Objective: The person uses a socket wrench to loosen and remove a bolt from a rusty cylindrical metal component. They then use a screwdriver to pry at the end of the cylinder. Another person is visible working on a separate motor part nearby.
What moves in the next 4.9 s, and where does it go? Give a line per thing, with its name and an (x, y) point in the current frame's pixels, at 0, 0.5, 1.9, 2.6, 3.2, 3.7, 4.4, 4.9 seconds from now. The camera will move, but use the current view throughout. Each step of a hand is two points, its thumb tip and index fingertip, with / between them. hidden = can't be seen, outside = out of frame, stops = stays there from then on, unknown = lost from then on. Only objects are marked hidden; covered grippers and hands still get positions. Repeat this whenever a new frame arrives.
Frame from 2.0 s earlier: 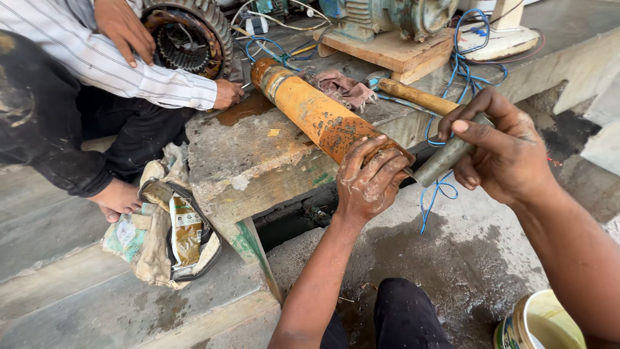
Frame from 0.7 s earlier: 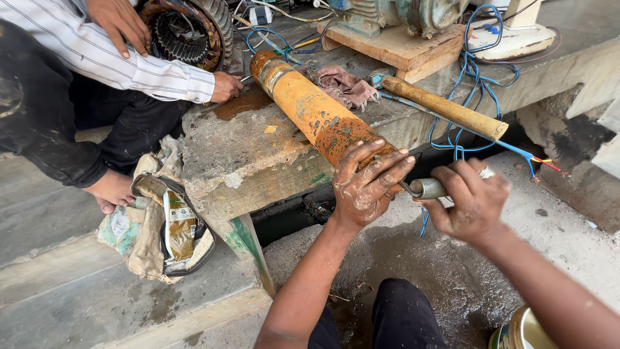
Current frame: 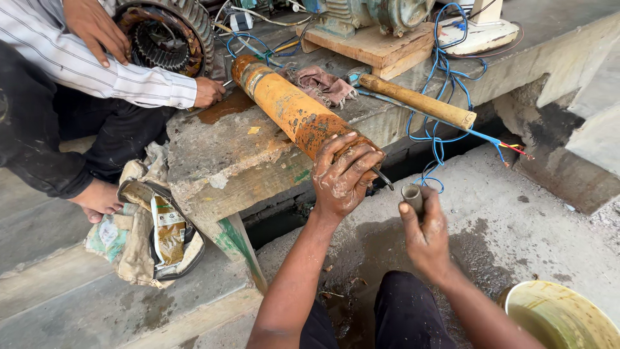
short grey metal pipe: (413, 200) (429, 187) (389, 193) (375, 203) (412, 206) (411, 221) (388, 217) (384, 188)
L-shaped hex key: (384, 178) (385, 178) (379, 172) (380, 170) (384, 174) (384, 175) (387, 173) (380, 166)
right hand: (398, 202)/(405, 191) (411, 195)/(408, 184) (384, 198)/(392, 180) (384, 196)/(380, 192) (400, 213)/(417, 187) (410, 244)/(397, 234) (376, 240)/(397, 246) (366, 234)/(367, 226)

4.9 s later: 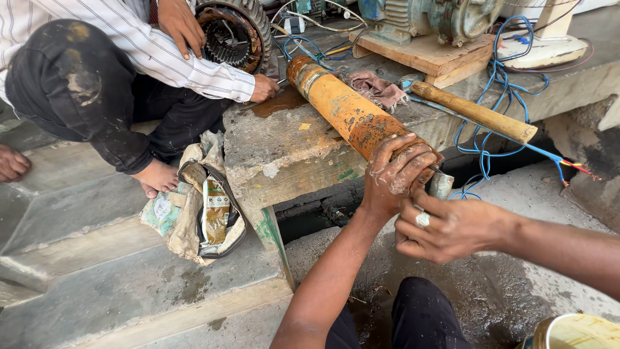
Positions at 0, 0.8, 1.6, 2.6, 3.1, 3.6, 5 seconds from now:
short grey metal pipe: (437, 192) (475, 170) (471, 160) (447, 197) (442, 203) (468, 194) (424, 194)
L-shaped hex key: (435, 170) hidden hidden (436, 181) (434, 181) (434, 181) (413, 178)
left hand: (436, 170)/(431, 157) (434, 169)/(432, 155) (433, 168)/(432, 159) (435, 172)/(437, 158) (434, 172)/(430, 158) (434, 171)/(429, 161) (420, 168)/(422, 159)
right hand: (413, 236)/(416, 227) (433, 157)/(452, 140) (465, 172)/(492, 151) (443, 192)/(437, 199) (442, 206)/(426, 211) (456, 198)/(459, 179) (411, 195)/(416, 195)

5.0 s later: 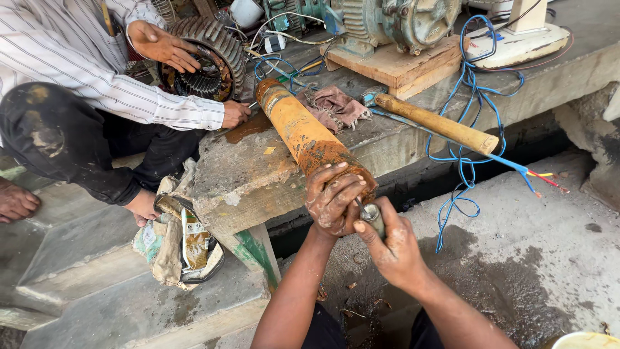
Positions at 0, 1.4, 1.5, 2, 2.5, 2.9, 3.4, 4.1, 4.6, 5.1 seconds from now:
short grey metal pipe: (373, 220) (353, 266) (378, 252) (403, 239) (376, 250) (367, 226) (342, 269) (373, 200) (368, 202) hidden
right hand: (356, 223)/(367, 220) (359, 254)/(345, 247) (371, 253)/(362, 244) (380, 260)/(377, 253) (371, 271)/(382, 281) (331, 243)/(361, 265) (321, 268)/(344, 249) (366, 262)/(361, 246) (355, 176)/(381, 196) (400, 194)/(397, 167)

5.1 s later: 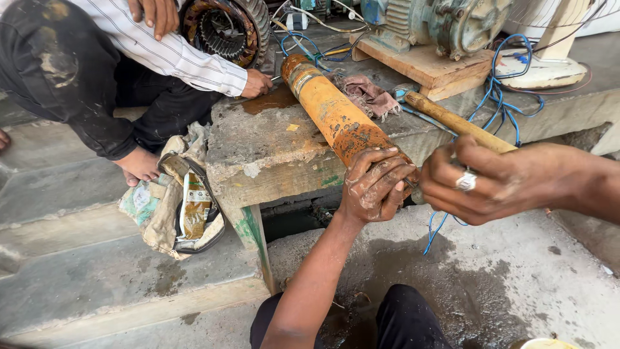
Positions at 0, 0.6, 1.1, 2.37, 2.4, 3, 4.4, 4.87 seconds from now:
short grey metal pipe: hidden hidden (433, 206) (427, 208) (427, 208) (421, 213) (412, 228) (433, 198)
L-shaped hex key: hidden hidden (411, 193) (404, 185) (404, 185) (408, 188) (416, 197) (397, 186)
left hand: (402, 178)/(411, 167) (402, 178)/(412, 170) (400, 179)/(411, 169) (386, 188)/(361, 153) (386, 189)/(363, 155) (387, 189)/(372, 154) (413, 191)/(409, 175) (411, 179)/(403, 164)
right hand: (442, 190)/(450, 163) (441, 179)/(463, 173) (406, 202)/(431, 201) (407, 210)/(422, 198) (407, 211)/(422, 198) (419, 212)/(409, 218) (396, 227)/(430, 204) (420, 197)/(422, 185)

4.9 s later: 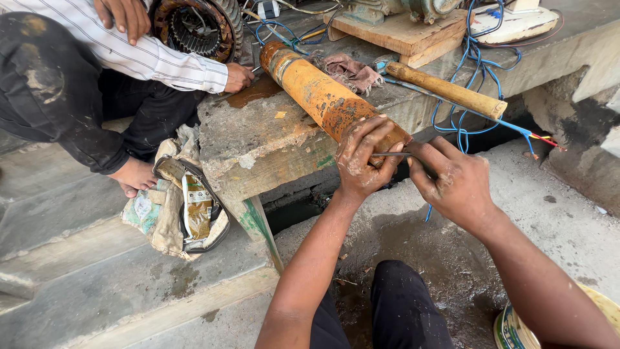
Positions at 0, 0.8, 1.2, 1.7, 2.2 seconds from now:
short grey metal pipe: (424, 160) (314, 131) (279, 122) (282, 117) (282, 117)
L-shaped hex key: (389, 154) (280, 166) (248, 202) (359, 196) (419, 174)
left hand: (402, 145)/(392, 131) (293, 168)/(290, 163) (254, 191)/(255, 184) (340, 186)/(349, 179) (400, 188)/(376, 172)
right hand: (413, 161)/(413, 149) (351, 229)/(341, 213) (283, 142)/(267, 127) (364, 206)/(377, 187) (434, 190)/(445, 176)

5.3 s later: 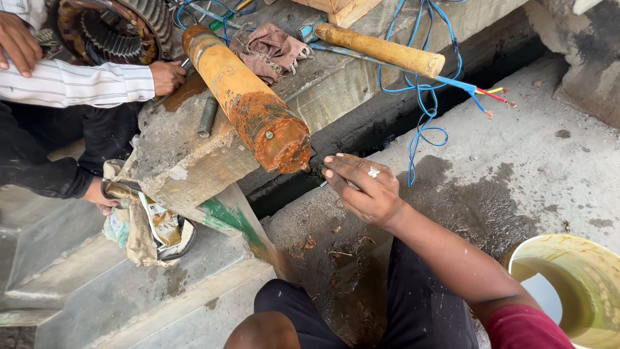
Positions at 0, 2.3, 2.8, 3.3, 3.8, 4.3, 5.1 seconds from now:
L-shaped hex key: (323, 172) (321, 151) (326, 154) (334, 149) (350, 156) (353, 153) (365, 157)
right hand: (334, 182)/(332, 174) (326, 185)/(333, 163) (324, 164)/(343, 171) (343, 140)/(354, 144) (362, 136)/(368, 138) (349, 156)/(381, 152) (359, 166)/(369, 150)

